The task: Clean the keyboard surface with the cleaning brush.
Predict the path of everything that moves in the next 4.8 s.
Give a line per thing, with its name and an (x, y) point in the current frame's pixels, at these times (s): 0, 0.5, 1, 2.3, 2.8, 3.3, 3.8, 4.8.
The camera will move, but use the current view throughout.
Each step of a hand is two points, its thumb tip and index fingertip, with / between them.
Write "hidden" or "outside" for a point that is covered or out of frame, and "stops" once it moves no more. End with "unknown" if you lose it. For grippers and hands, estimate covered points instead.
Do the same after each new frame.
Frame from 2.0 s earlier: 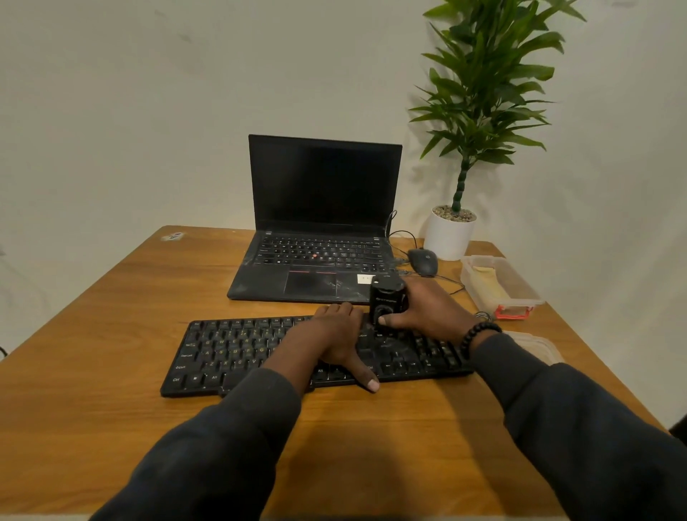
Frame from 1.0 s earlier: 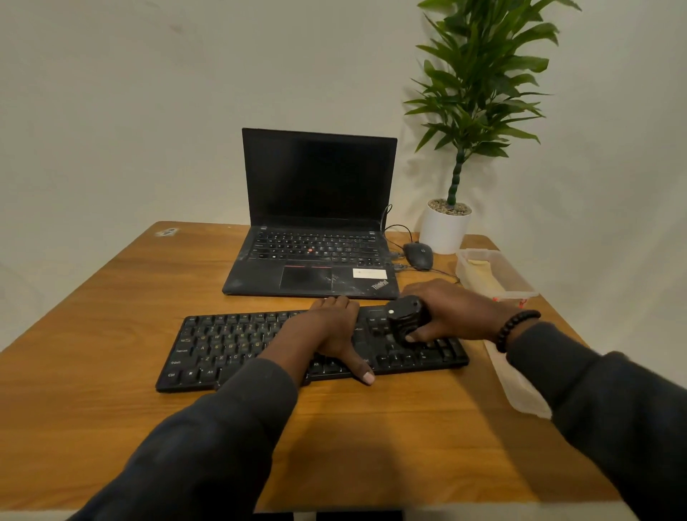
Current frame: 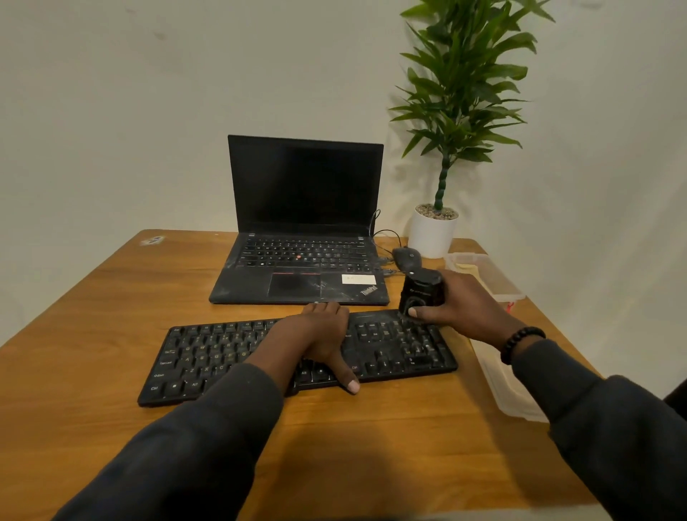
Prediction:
black cleaning brush: (421, 294) (396, 288) (420, 285) (411, 290) (407, 288) (416, 286) (429, 280) (452, 300)
left hand: (357, 385)/(347, 310) (374, 387)/(362, 307) (401, 380)/(375, 311) (399, 381)/(375, 310) stops
right hand: (408, 309)/(411, 284) (386, 306)/(389, 282) (404, 296)/(415, 279) (403, 307)/(403, 282) (399, 305)/(400, 282) (415, 305)/(416, 284) (419, 296)/(424, 278) (439, 316)/(446, 296)

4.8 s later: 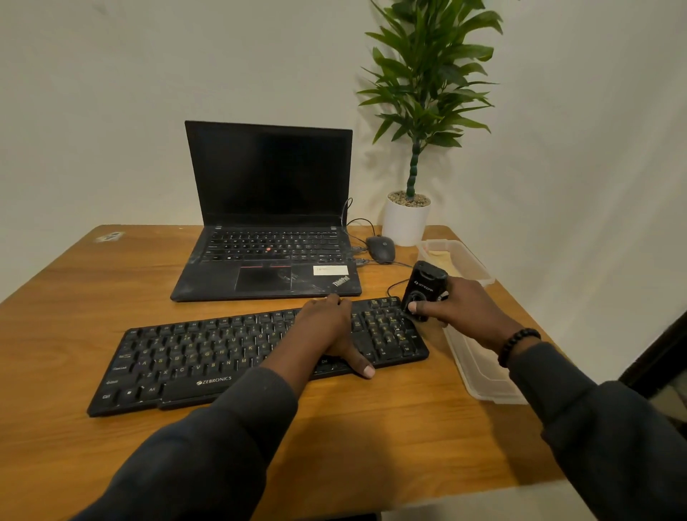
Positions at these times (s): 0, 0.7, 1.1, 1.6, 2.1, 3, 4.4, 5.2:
black cleaning brush: (423, 289) (414, 304) (407, 309) (439, 281) (433, 289) (415, 307) (414, 304) (386, 289)
right hand: (410, 305)/(417, 285) (403, 323)/(406, 298) (396, 328)/(400, 303) (429, 280)/(417, 292) (416, 302)/(416, 293) (403, 327)/(405, 302) (402, 324)/(401, 298) (382, 304)/(381, 281)

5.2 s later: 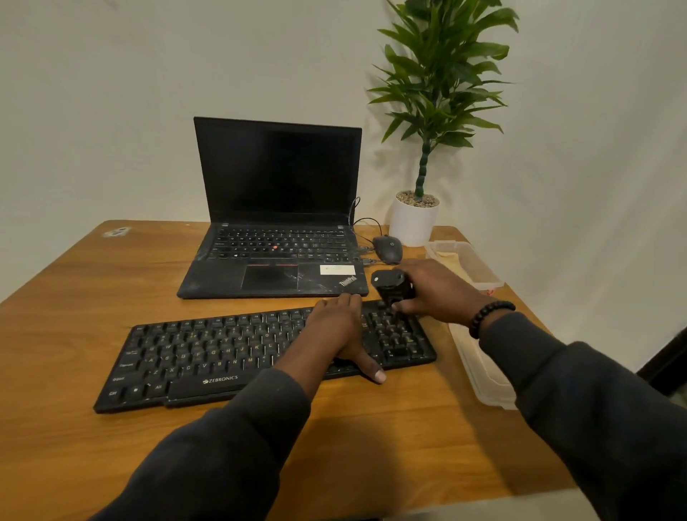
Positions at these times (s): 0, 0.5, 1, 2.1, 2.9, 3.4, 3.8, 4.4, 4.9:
black cleaning brush: (394, 290) (413, 292) (422, 316) (397, 355) (437, 345) (459, 343) (490, 339) (408, 276) (407, 270)
left hand: (381, 375)/(359, 296) (382, 377)/(360, 297) (380, 378)/(360, 297) (366, 381)/(360, 295) (367, 383)/(361, 295) (367, 382)/(361, 295) (369, 382)/(361, 295) (380, 372)/(351, 297) (377, 372)/(350, 292)
right hand: (390, 305)/(389, 281) (402, 311)/(403, 284) (409, 338)/(411, 312) (373, 365)/(390, 342) (413, 350)/(429, 340) (435, 346)/(453, 341) (472, 331)/(463, 333) (392, 284)/(400, 280) (396, 287)/(406, 267)

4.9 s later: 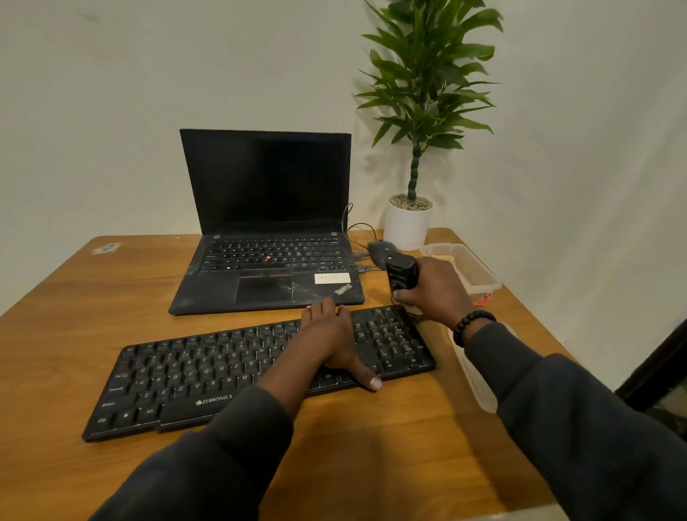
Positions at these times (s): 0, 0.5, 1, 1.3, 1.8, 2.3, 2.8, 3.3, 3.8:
black cleaning brush: (403, 276) (384, 298) (408, 294) (391, 338) (449, 370) (449, 378) (464, 369) (459, 399) (453, 407)
left hand: (376, 383)/(345, 302) (351, 388)/(324, 314) (344, 393)/(317, 306) (342, 393)/(318, 309) (360, 398)/(324, 302) (409, 410)/(393, 331) (399, 399)/(392, 341) stops
right hand: (392, 295)/(401, 274) (377, 318)/(373, 292) (390, 314)/(398, 290) (371, 360)/(381, 335) (443, 371)/(435, 361) (448, 377)/(433, 376) (468, 366)/(451, 371) (455, 388)/(450, 402) (448, 395)/(464, 407)

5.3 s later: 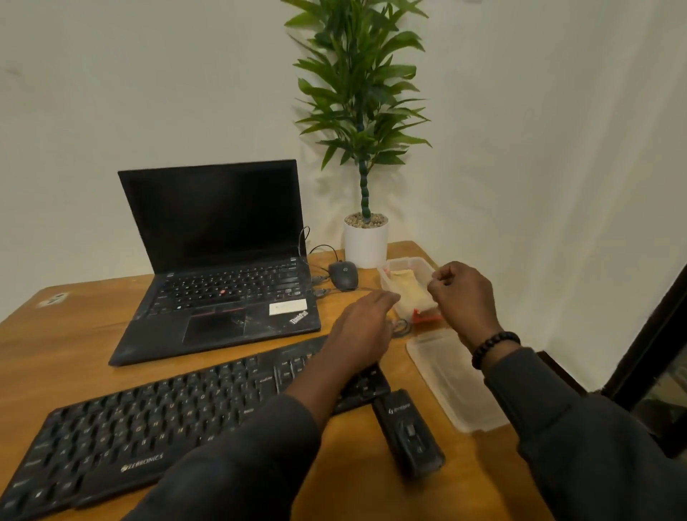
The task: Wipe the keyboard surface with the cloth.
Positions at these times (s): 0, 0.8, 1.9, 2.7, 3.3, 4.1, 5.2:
yellow cleaning cloth: (411, 290) (397, 272) (310, 381) (369, 278) (338, 347) (314, 346) (281, 348)
left hand: (389, 318)/(398, 290) (390, 302)/(403, 284) (309, 342)/(313, 348) (290, 442)/(279, 334) (278, 434)/(277, 342) (236, 440)/(241, 348) (234, 440)/(241, 346)
right hand: (436, 281)/(433, 280) (399, 274)/(406, 277) (291, 364)/(294, 356) (357, 295)/(360, 287) (303, 362)/(313, 334) (298, 345)/(291, 331) (264, 349)/(253, 334)

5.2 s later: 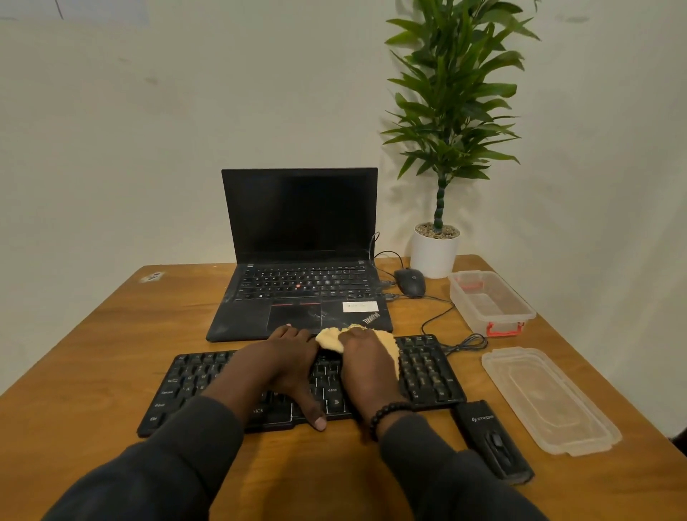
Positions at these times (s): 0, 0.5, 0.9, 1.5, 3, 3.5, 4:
yellow cleaning cloth: (363, 344) (449, 336) (383, 373) (388, 366) (389, 368) (480, 335) (400, 361)
left hand: (323, 422)/(322, 337) (355, 424)/(351, 325) (357, 425)/(349, 322) (356, 424)/(346, 321) (357, 421)/(344, 321) (371, 417)/(352, 319) (373, 413)/(353, 320)
right hand: (348, 343)/(337, 328) (445, 329)/(458, 315) (373, 382)/(357, 355) (387, 374)/(373, 353) (389, 366)/(391, 351) (489, 319)/(492, 311) (369, 370)/(380, 331)

